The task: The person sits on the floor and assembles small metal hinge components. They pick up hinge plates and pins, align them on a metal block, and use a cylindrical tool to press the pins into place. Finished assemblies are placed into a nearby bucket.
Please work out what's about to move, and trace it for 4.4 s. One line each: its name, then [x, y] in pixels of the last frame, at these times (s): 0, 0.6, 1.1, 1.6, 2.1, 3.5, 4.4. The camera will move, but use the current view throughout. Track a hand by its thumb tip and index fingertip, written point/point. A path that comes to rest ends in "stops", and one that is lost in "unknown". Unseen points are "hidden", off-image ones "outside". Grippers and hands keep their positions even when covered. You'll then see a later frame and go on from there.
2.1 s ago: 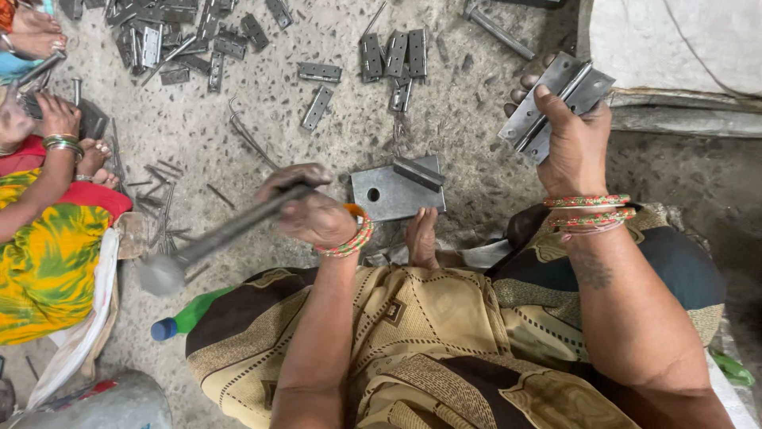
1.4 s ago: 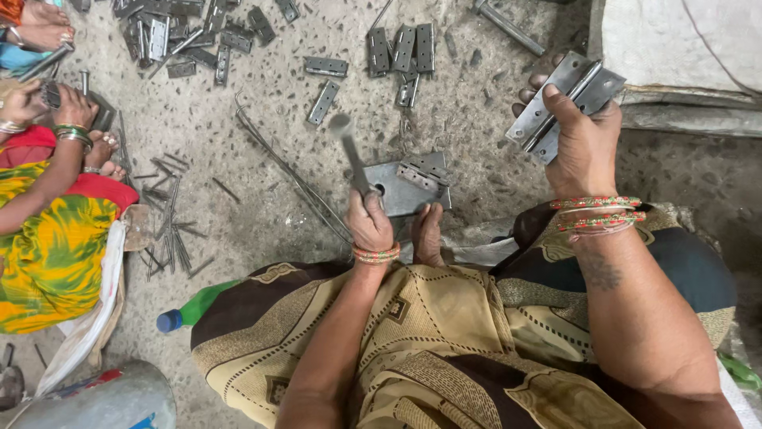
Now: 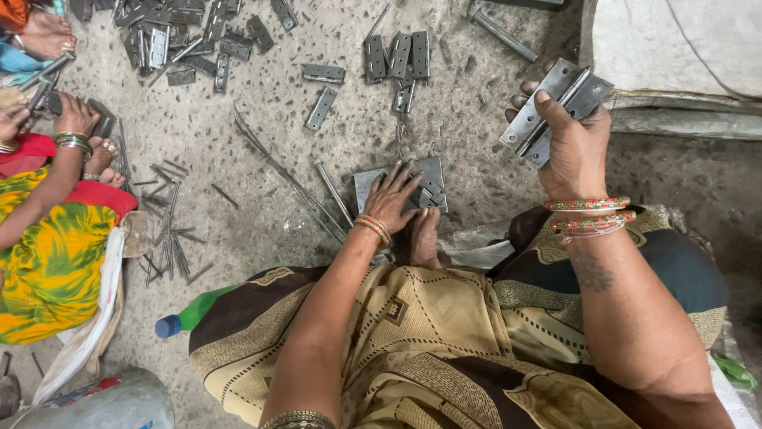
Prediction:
stack of steel hinges: [557, 112] [554, 109] [569, 99] [562, 114] [562, 118] [539, 103] [536, 89]
steel butt hinge: [425, 191] [402, 186] [404, 183] [401, 129] [417, 156] [448, 95] hidden
left hand: [417, 211]/[420, 170] [399, 220]/[385, 190] [393, 206]/[383, 185] [394, 148]/[398, 145] [422, 169]/[421, 178] [435, 102]/[440, 105] [425, 122]/[422, 107]
right hand: [539, 98]/[545, 76] [538, 95]/[545, 74] [553, 86]/[564, 73] [548, 102]/[554, 81] [542, 104]/[551, 80] [540, 75]/[543, 69] [535, 76]/[545, 58]

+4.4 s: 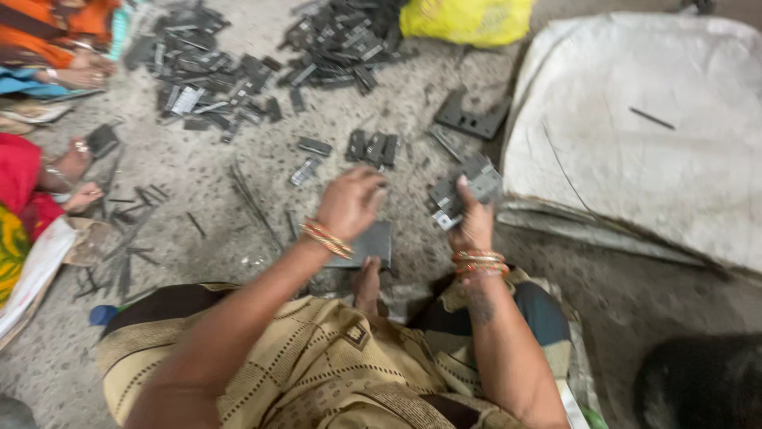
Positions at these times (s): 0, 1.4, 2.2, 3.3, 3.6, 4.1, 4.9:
stack of steel hinges: [464, 191] [425, 225] [437, 233] [458, 243] [451, 235] [420, 233] [410, 235]
steel butt hinge: [305, 170] [305, 170] [305, 173] [326, 191] [305, 174] [343, 214] [362, 203]
left hand: [383, 193]/[383, 182] [372, 277]/[369, 273] [303, 209]/[306, 202] [336, 196]/[334, 202] [335, 199]/[327, 192] [355, 254]/[346, 247] [384, 245]/[370, 237]
right hand: [463, 181]/[472, 172] [427, 212]/[429, 205] [435, 224]/[437, 218] [452, 231]/[455, 227] [446, 227]/[460, 207] [415, 228]/[424, 207] [403, 226]/[414, 209]

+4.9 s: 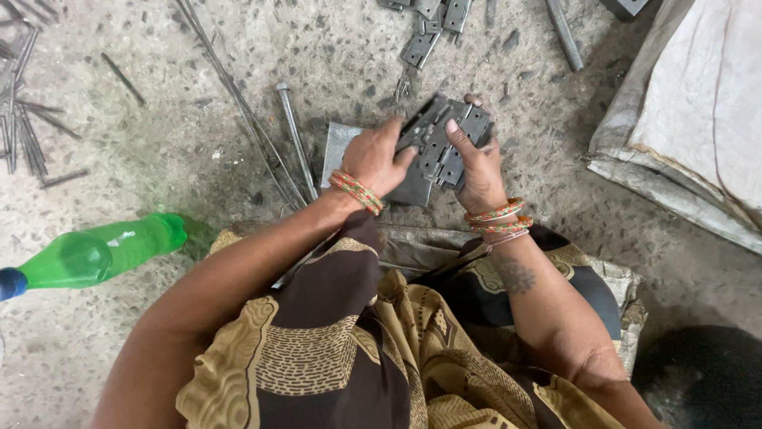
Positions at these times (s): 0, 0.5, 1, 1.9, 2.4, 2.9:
long steel bolt tool: [298, 141] [298, 141] [298, 141] [298, 141] [297, 141] [250, 104]
stack of steel hinges: [455, 143] [457, 147] [455, 138] [434, 136] [429, 145] [439, 130]
left hand: [413, 148]/[395, 131] [420, 146]/[403, 138] [408, 134]/[415, 132] [356, 139]/[339, 137] [331, 163]/[308, 152] [303, 154]/[303, 148]
right hand: [450, 131]/[467, 102] [437, 141]/[462, 103] [444, 131]/[465, 87] [422, 137]/[426, 119] [409, 157]/[408, 129] [423, 140]/[421, 115]

